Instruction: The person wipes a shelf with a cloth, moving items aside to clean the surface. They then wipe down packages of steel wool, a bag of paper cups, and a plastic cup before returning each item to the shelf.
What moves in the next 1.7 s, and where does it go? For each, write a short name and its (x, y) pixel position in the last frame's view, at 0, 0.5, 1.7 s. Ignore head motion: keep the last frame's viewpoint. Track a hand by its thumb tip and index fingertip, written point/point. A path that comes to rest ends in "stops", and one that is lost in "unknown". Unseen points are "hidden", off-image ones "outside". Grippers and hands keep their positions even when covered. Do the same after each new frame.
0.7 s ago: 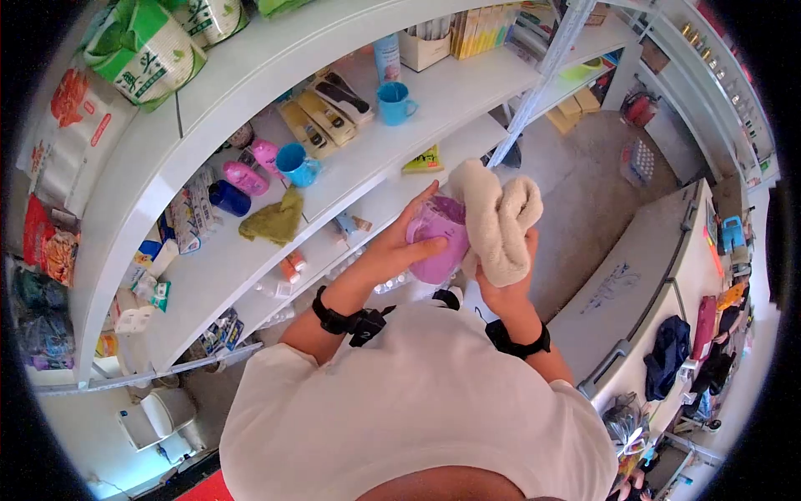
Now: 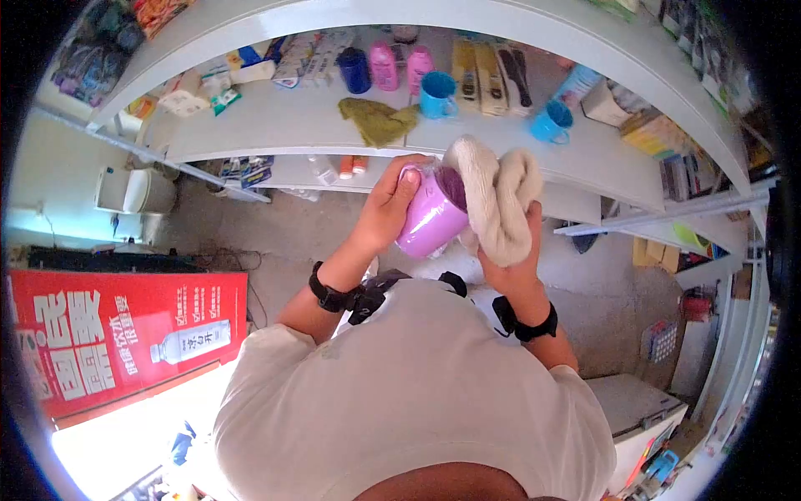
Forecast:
purple plastic cup: (432, 213) (378, 178) (501, 261)
beige cloth: (497, 198) (429, 173) (540, 271)
left hand: (415, 174)/(426, 162) (377, 146)/(391, 140) (503, 297)/(494, 202)
right hand: (478, 233)/(494, 189) (419, 218)/(428, 177) (489, 286)/(536, 255)

